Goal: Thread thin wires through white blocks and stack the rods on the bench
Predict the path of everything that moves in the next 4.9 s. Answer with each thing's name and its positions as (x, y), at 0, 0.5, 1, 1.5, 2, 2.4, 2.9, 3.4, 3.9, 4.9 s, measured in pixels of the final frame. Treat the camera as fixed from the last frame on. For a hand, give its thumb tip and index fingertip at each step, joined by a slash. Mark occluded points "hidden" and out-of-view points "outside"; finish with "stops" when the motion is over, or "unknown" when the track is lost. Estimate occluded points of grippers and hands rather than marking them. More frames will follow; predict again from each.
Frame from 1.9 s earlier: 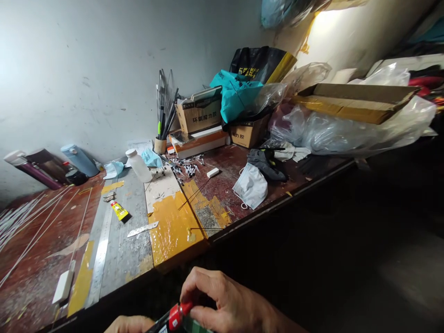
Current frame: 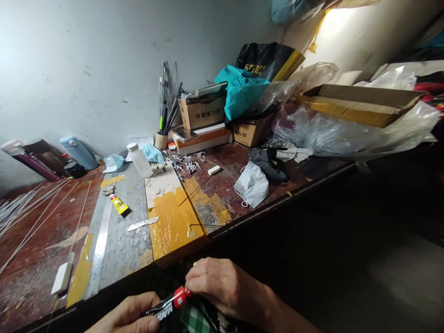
black and white glue tube: hidden hidden (156, 269) (161, 239) (163, 234) (168, 232) (169, 231) (171, 231) (170, 231) (157, 253)
red tube cap: (189, 290) (189, 273) (205, 233) (211, 209) stops
thin dark mixing stick: (206, 225) (206, 225) (206, 225) (206, 225) (218, 223) (217, 232) (208, 236) (206, 236) (207, 233) (204, 225)
right hand: (196, 293)/(186, 293) (198, 280)/(188, 276) (207, 237)/(203, 230) (219, 206)/(212, 197) (219, 225)/(217, 229) (218, 233)/(216, 238) (213, 239)/(212, 244) (212, 240)/(211, 246) (213, 235)/(212, 242) (213, 209)/(209, 206)

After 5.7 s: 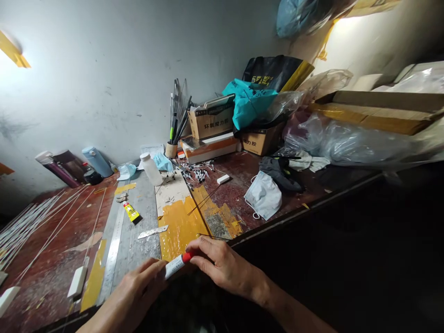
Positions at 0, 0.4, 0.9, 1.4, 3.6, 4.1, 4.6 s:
black and white glue tube: (171, 269) (173, 276) (176, 271) (181, 267) (124, 177) stops
yellow glue tube: (131, 212) (131, 212) (131, 212) (131, 212) (136, 212) (159, 241) (165, 248)
white tube cap: (125, 203) (125, 203) (125, 203) (125, 203) hidden (171, 232) (198, 304)
left hand: (165, 279)/(171, 272) (167, 288)/(174, 285) (171, 284)/(173, 286) (171, 285)/(182, 263) (132, 197)/(121, 209) (163, 245)/(166, 243) unknown
right hand: (192, 260)/(185, 257) (194, 263)/(189, 260) (193, 261)/(192, 258) (195, 251)/(197, 263) unknown

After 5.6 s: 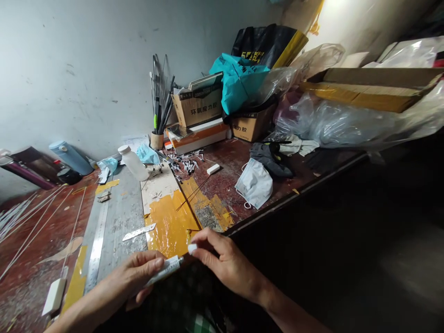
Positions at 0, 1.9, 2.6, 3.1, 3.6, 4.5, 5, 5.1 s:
yellow glue tube: (162, 269) (172, 233) (173, 232) (173, 231) (168, 231) (159, 231) (151, 238) (153, 241)
white tube cap: (192, 249) (231, 213) stops
thin dark mixing stick: (195, 230) (211, 239) (207, 239) (205, 238) (203, 238) (204, 234) (208, 230) (207, 229)
left hand: (166, 257)/(163, 278) (168, 230)/(158, 240) (168, 227)/(160, 239) (170, 231)/(157, 241) unknown
right hand: (195, 247)/(193, 243) (220, 241)/(218, 247) (218, 241)/(216, 247) (218, 240)/(215, 246) (217, 241)/(214, 247) (214, 234)/(210, 238) (216, 232)/(213, 231) (215, 234)/(213, 228)

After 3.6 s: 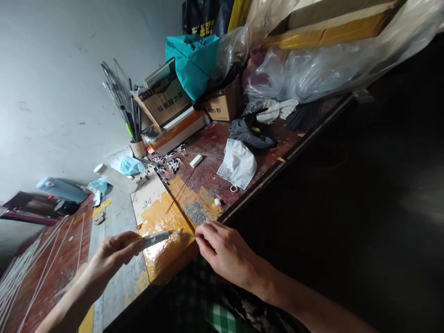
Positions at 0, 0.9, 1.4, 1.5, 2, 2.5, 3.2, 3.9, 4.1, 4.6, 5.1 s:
yellow glue tube: (147, 240) (134, 243) (125, 254) (127, 256) (128, 254) (123, 251) (113, 257) (130, 268) (133, 268) (128, 291) (125, 292)
white tube cap: (217, 202) (217, 202) (217, 202) (217, 202) (217, 204) (220, 200) (198, 215) (159, 252) (165, 249) (172, 259) (172, 261)
thin dark mixing stick: (194, 235) (194, 230) (198, 226) stops
right hand: (200, 236)/(198, 242) (199, 229)/(195, 234) (203, 226)/(199, 226) (203, 228)/(199, 223) (215, 206)/(207, 203) (218, 201)/(212, 199) (189, 219)/(190, 211) (150, 260)/(144, 258) (150, 256)/(159, 254) (163, 272)/(157, 269) (152, 286)/(167, 270)

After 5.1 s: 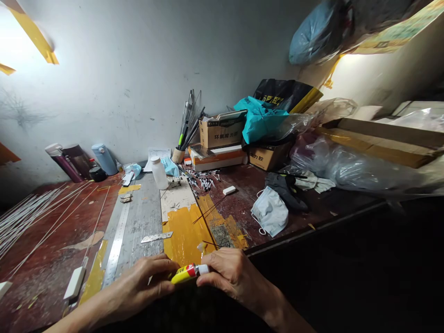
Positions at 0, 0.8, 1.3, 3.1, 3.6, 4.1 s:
yellow glue tube: (182, 275) (172, 276) (166, 277) (139, 178) stops
white tube cap: (203, 269) (189, 269) (181, 269) hidden hidden hidden
thin dark mixing stick: (213, 244) (213, 244) (213, 244) (223, 250) (228, 263) (219, 252)
translucent plastic bottle with white lid: (159, 173) (159, 173) (159, 173) hidden (155, 184) (152, 242)

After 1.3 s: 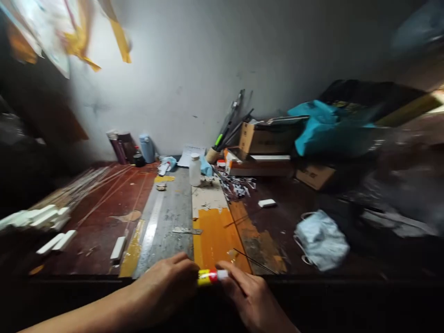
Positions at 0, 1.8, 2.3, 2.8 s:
yellow glue tube: (205, 277) (177, 171) stops
thin dark mixing stick: (253, 260) (259, 267) (266, 284) (257, 269)
translucent plastic bottle with white lid: (195, 170) hidden (196, 181) (189, 237)
right hand: (228, 279)/(221, 277) (273, 271)/(266, 261) (283, 288)/(279, 292) (274, 277)/(270, 286)

